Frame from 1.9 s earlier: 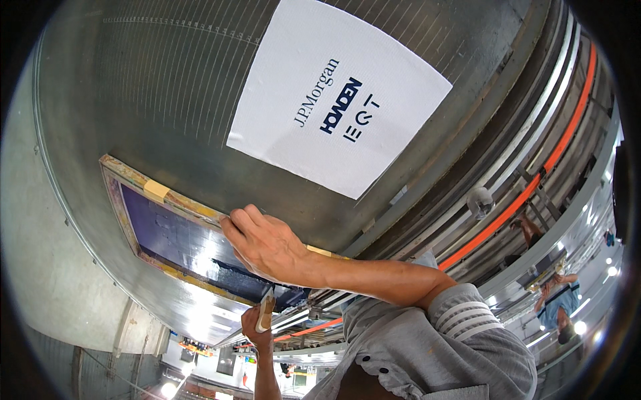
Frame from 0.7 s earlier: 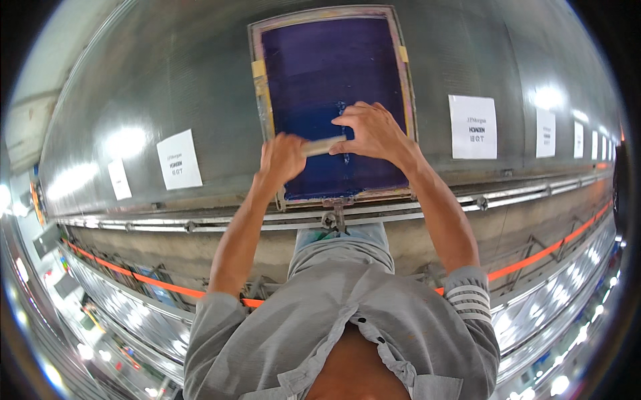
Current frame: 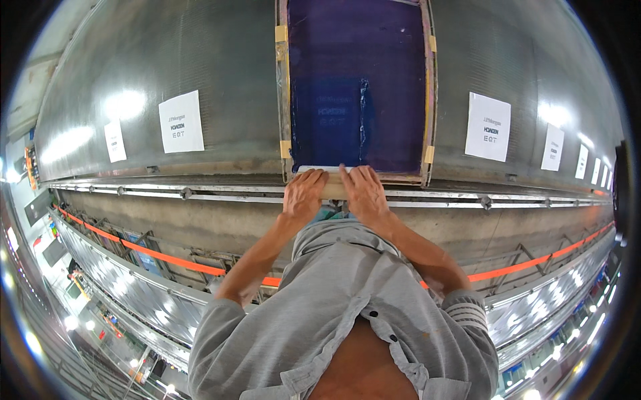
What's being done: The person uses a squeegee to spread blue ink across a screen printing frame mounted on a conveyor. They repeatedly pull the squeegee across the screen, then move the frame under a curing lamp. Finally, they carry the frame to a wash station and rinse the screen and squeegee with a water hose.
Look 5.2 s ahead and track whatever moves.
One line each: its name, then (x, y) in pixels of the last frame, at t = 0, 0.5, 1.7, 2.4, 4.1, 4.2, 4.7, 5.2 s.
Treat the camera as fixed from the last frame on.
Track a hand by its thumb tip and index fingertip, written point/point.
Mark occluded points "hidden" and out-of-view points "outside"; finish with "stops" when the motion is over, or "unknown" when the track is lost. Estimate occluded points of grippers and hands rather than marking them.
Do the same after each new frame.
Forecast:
purple screen printing frame: (357, 80) (357, 80) (357, 80) (361, 91) (199, 105) stops
wooden squeegee: (333, 182) (339, 95) (339, 149) (330, 138) (191, 98) (192, 99) (192, 181) (194, 148)
left hand: (319, 185)/(326, 173) (315, 100)/(326, 93) (323, 159)/(326, 143) (316, 140)/(326, 126) (178, 104)/(184, 100) (178, 106)/(185, 102) (182, 181)/(186, 170) (183, 151)/(192, 142)
right hand: (349, 183)/(348, 175) (355, 96)/(352, 94) (425, 101)/(441, 93) (434, 98)/(445, 91) (201, 103)/(200, 93) (201, 104)/(200, 95) (200, 178)/(201, 171) (204, 146)/(202, 144)

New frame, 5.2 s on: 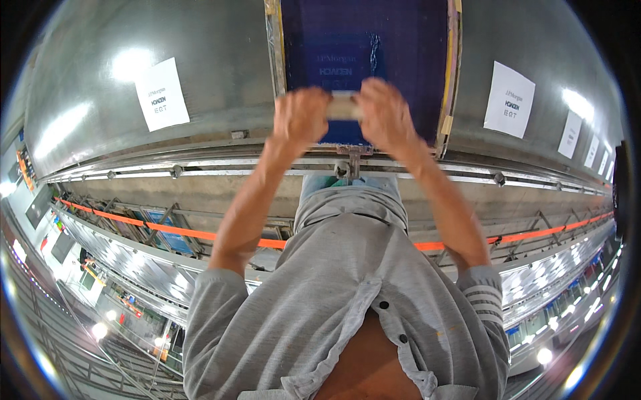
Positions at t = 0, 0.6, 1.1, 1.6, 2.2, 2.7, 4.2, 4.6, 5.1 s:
purple screen printing frame: (365, 55) (365, 55) (365, 55) (371, 43) (352, 38) (192, 57) (211, 58) (211, 52) (211, 41)
wooden squeegee: (343, 106) (327, 101) (325, 114) (336, 35) (320, 128) (186, 132) (160, 139) stops
left hand: (317, 108)/(329, 96) (302, 103)/(315, 89) (307, 125)/(306, 105) (307, 45)/(315, 35) (300, 135)/(303, 119) (171, 141)/(178, 126) (152, 142)/(156, 129) stops
right hand: (365, 105)/(362, 101) (351, 103)/(350, 100) (426, 59)/(452, 53) (448, 65)/(460, 57) (446, 54)/(459, 44) (269, 55)/(277, 45) (240, 67)/(260, 49) (240, 68)/(257, 51) (236, 70)/(257, 50)

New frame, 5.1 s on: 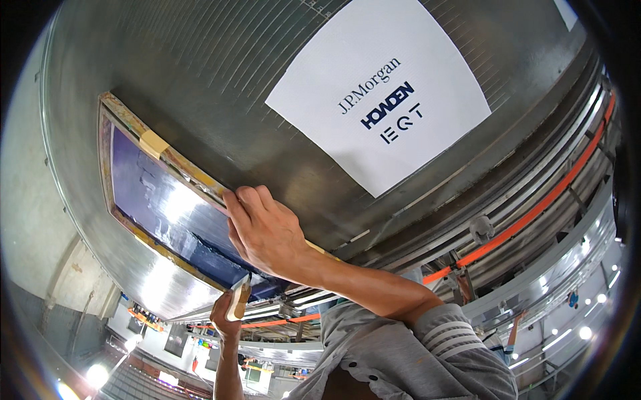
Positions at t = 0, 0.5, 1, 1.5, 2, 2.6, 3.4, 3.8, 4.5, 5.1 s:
purple screen printing frame: (185, 218) (188, 215) (187, 225) (168, 277) (171, 302) (171, 302) (171, 302) (171, 302) (197, 246) (168, 318)
wooden squeegee: (239, 298) (238, 297) (237, 293) (260, 283) (195, 252) (218, 273) (195, 248) (267, 271) (224, 262) (201, 347)
left hand: (237, 302)/(229, 292) (236, 301)/(229, 292) (234, 299)/(228, 289) (252, 293)/(248, 282) (193, 258)/(193, 249) (211, 280)/(212, 274) (196, 256)/(197, 249) (259, 282)/(257, 269) (221, 267)/(216, 257) (209, 356)/(196, 337)
right hand: (236, 228)/(231, 192) (234, 228)/(232, 193) (234, 220)/(230, 188) (221, 242)/(210, 219) (196, 251)/(196, 248) (228, 272)/(225, 266) (201, 250)/(201, 246) (239, 269)/(227, 244) (263, 182)/(265, 152) (177, 319)/(168, 297)

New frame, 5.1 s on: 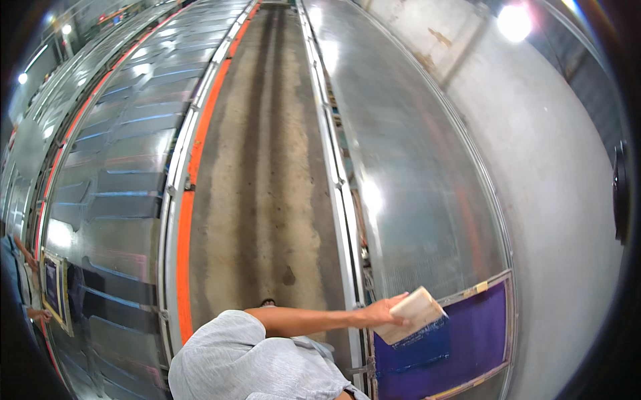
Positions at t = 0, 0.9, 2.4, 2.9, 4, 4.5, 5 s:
purple screen printing frame: (443, 342) (224, 52) (254, 18) (261, 1) outside outside outside
wooden squeegee: (411, 316) (171, 67) (230, 10) (235, 4) outside outside outside
left hand: (405, 326)/(410, 311) (173, 70)/(171, 75) (231, 7)/(228, 12) (235, 1)/(230, 5) outside outside outside
right hand: (439, 370)/(439, 367) (266, 86)/(262, 86) (301, 61)/(300, 63) (295, 19)/(295, 20) (291, 6)/(290, 7) (289, 4)/(289, 4) outside

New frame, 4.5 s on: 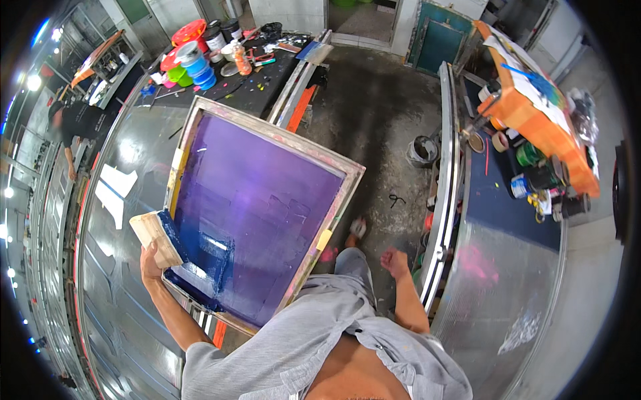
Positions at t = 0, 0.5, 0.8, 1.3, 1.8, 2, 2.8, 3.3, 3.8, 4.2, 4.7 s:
purple screen printing frame: (255, 215) (234, 159) (250, 111) (301, 19) (280, 8) (260, 7) (187, 27) (161, 34) (136, 38) (123, 45) (107, 50)
wooden squeegee: (159, 240) (186, 213) (222, 151) (277, 26) (255, 13) (234, 14) (170, 36) (142, 45) (120, 49) (109, 53) (96, 57)
flat ink-stained scraper: (314, 52) (314, 52) (324, 40) (359, 2) (326, 7) (297, 3) (207, 5) (171, 4) (135, 12) (120, 22) (93, 39)
left hand: (151, 240)/(150, 229) (179, 211)/(179, 214) (219, 141)/(210, 157) (280, 17)/(261, 32) (257, 11)/(253, 17) (238, 11)/(236, 19) (170, 32)/(167, 39) (141, 42)/(141, 49) (119, 46)/(118, 53) (107, 52)/(107, 57) (95, 56)/(94, 59)
right hand: (389, 244)/(388, 245) (321, 76)/(322, 81) (325, 56)/(321, 63) (363, 9)/(362, 13) (328, 15)/(331, 15) (329, 22)/(332, 22) (210, 11)/(213, 10) (176, 6)/(177, 6) (138, 12)/(138, 13) (123, 23)/(122, 26) (94, 37)/(94, 38)

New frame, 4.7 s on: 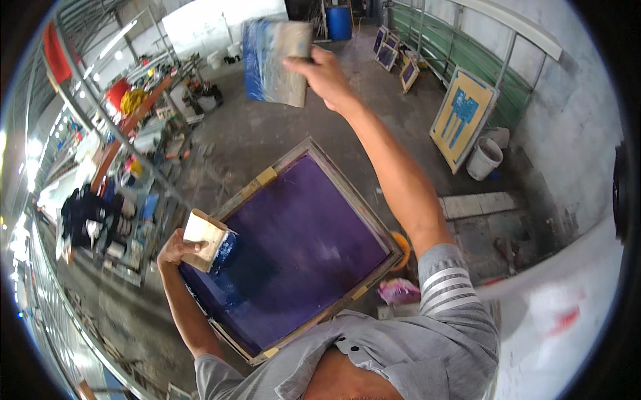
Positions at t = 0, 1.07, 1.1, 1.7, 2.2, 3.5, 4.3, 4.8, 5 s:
purple screen printing frame: (290, 250) (341, 71) (341, 68) (348, 37) (347, 26) (376, 14) (370, 5) (360, 10) (352, 10)
wooden squeegee: (208, 242) (315, 52) (316, 51) (331, 27) (314, 13) (355, 15) (362, 10) (352, 12) (346, 10)
flat ink-stained scraper: (276, 62) (343, 44) (343, 42) (349, 20) (348, 10) (384, 10) (381, 0) (371, 6) (364, 7)
left hand: (202, 247)/(204, 231) (313, 51)/(313, 54) (314, 49)/(315, 53) (330, 26)/(331, 29) (313, 12)/(313, 15) (355, 14)/(355, 16) (360, 9)/(363, 12) (351, 11)/(354, 12) (345, 10)/(346, 11)
right hand: (290, 63)/(292, 60) (347, 43)/(350, 42) (347, 41)/(350, 41) (353, 22)/(355, 19) (353, 13)/(351, 7) (384, 11)/(386, 9) (379, 3)/(383, 2) (368, 7)/(373, 8) (362, 7)/(365, 9)

